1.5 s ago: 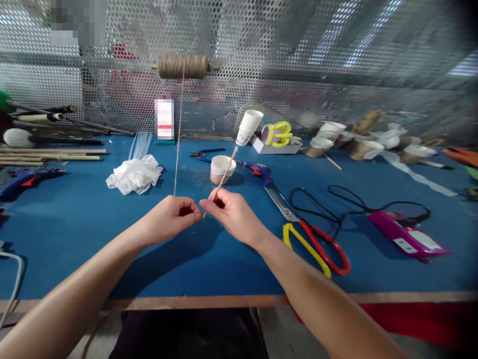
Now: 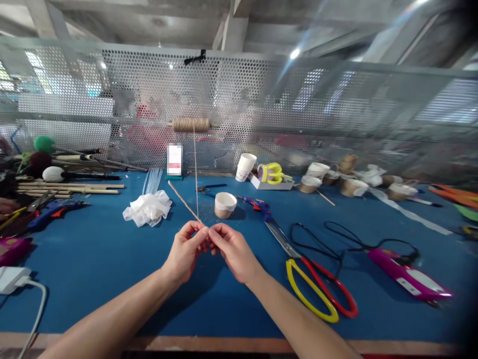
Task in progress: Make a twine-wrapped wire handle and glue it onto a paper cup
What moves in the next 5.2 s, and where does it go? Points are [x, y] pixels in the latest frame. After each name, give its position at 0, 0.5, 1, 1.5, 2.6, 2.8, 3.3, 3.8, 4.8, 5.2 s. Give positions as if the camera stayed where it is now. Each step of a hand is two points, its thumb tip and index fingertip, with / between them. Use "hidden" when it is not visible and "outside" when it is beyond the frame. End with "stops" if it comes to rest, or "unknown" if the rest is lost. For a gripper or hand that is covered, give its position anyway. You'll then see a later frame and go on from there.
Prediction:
twine-wrapped wire: [187, 206] [189, 209] [198, 216] [201, 229] [203, 237] [201, 235] [190, 239] [191, 242] [185, 255] [186, 256]
strand of jute twine: [196, 177] [197, 177] [202, 177] stops
left hand: [210, 227]/[205, 233] [212, 230]/[210, 237] [218, 242]/[218, 247] [209, 224]/[212, 225] [213, 238]/[213, 237] [209, 235]/[213, 235] [211, 237]/[208, 234] [211, 238]/[207, 235] [209, 234]/[204, 231] [209, 233]/[204, 230]
right hand: [208, 229]/[208, 237] [213, 228]/[214, 240] [224, 220]/[226, 229] [221, 234]/[225, 242] [220, 232]/[219, 239] [221, 230]/[212, 239] [277, 239]/[282, 243] [313, 278]/[308, 264] unknown

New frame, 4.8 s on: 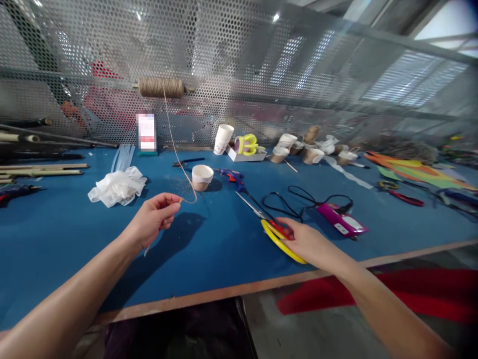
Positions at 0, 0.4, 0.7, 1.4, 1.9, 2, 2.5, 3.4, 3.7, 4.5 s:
twine-wrapped wire: [160, 227] [161, 228] [163, 227] [168, 210] [175, 217] [174, 218] [174, 217] [173, 216] [170, 219] [168, 229]
red and yellow scissors: [267, 217] [268, 215] [269, 215] [207, 214] [192, 212] [193, 213] [193, 214] [200, 215] [215, 218] [215, 226]
strand of jute twine: [174, 148] [175, 147] [176, 148] [165, 140] [166, 140] [167, 140] [167, 140] [172, 145] stops
left hand: [184, 204]/[180, 202] [184, 203]/[179, 201] [184, 202]/[179, 200] [170, 180]/[166, 176] [178, 186]/[173, 186] [178, 186]/[173, 185] [178, 186]/[173, 185] [178, 186]/[173, 185] [181, 190]/[176, 189] [182, 200]/[177, 198]

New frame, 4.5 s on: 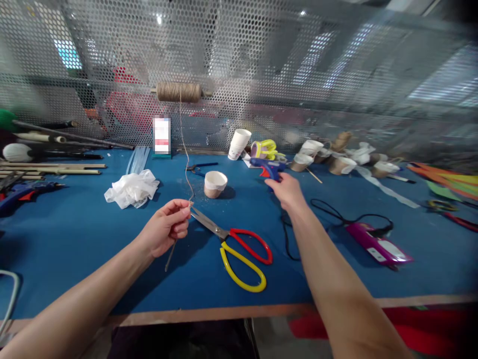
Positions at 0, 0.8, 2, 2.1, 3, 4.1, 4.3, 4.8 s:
blue hot glue gun: hidden [236, 213] [236, 216] [238, 216] [242, 213] [248, 181] stops
left hand: [193, 210]/[188, 207] [189, 205]/[187, 205] [189, 205]/[187, 204] [189, 206]/[187, 204] [188, 207]/[186, 206] [200, 216]/[196, 214] stops

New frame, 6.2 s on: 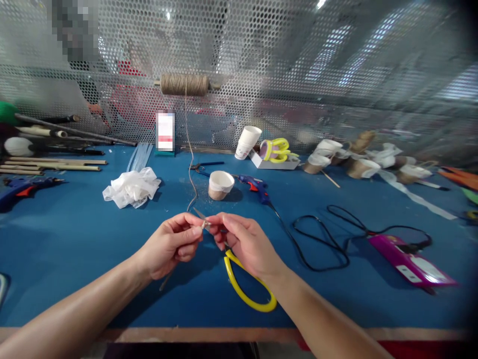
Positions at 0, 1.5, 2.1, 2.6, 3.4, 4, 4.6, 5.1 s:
twine-wrapped wire: [183, 256] [183, 246] [183, 242] [186, 248] [182, 251] [178, 235] [170, 221] [180, 244]
left hand: [204, 229]/[200, 228] [205, 226]/[198, 227] [204, 226]/[195, 227] [204, 222]/[205, 234] [208, 229]/[197, 230] [200, 223]/[189, 226] [192, 209]/[180, 211] [207, 227]/[190, 225]
right hand: [221, 217]/[208, 222] [221, 216]/[208, 223] [222, 216]/[207, 223] [224, 216]/[209, 221] [223, 217]/[206, 220] [221, 221]/[197, 209] [256, 209]/[256, 212] [234, 293]/[235, 310]

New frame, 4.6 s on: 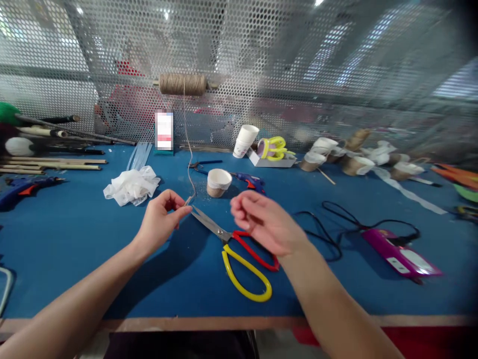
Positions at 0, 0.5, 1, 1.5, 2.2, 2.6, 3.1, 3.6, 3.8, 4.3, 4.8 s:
twine-wrapped wire: [170, 217] [180, 238] [181, 243] [179, 247] [177, 250] [179, 250] [181, 252] [179, 255] [181, 252] [179, 256] [179, 245]
left hand: [191, 206]/[180, 208] [205, 222]/[189, 221] [205, 222]/[192, 224] [202, 222]/[191, 225] [202, 221]/[192, 226] [203, 226]/[192, 228] [205, 230]/[195, 231] [203, 229]/[194, 231] [203, 224]/[194, 230] stops
right hand: [252, 203]/[251, 207] [228, 276]/[230, 293] [215, 201]/[216, 215] [207, 208]/[208, 214] [210, 202]/[208, 211] [210, 203]/[211, 217] [211, 210]/[206, 216] [207, 215]/[203, 215] [210, 210]/[204, 214] [207, 212]/[202, 212] [202, 214]/[207, 223]

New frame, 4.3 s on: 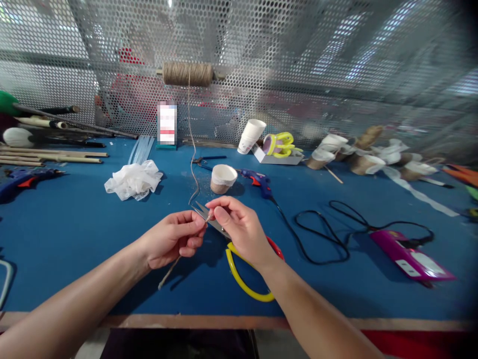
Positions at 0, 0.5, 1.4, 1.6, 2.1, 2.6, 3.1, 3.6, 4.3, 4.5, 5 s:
twine-wrapped wire: [183, 253] [182, 242] [181, 227] [181, 232] [183, 241] [183, 248] [184, 243] [187, 244] [185, 247] [185, 245] [185, 240]
right hand: [212, 208]/[207, 208] [206, 211]/[211, 220] [205, 214]/[207, 221] [209, 214]/[209, 220] [209, 213]/[206, 215] [209, 210]/[210, 216] [209, 210]/[208, 217] [221, 198]/[203, 207] [212, 206]/[202, 207] [216, 201]/[205, 210] [209, 206]/[212, 224]

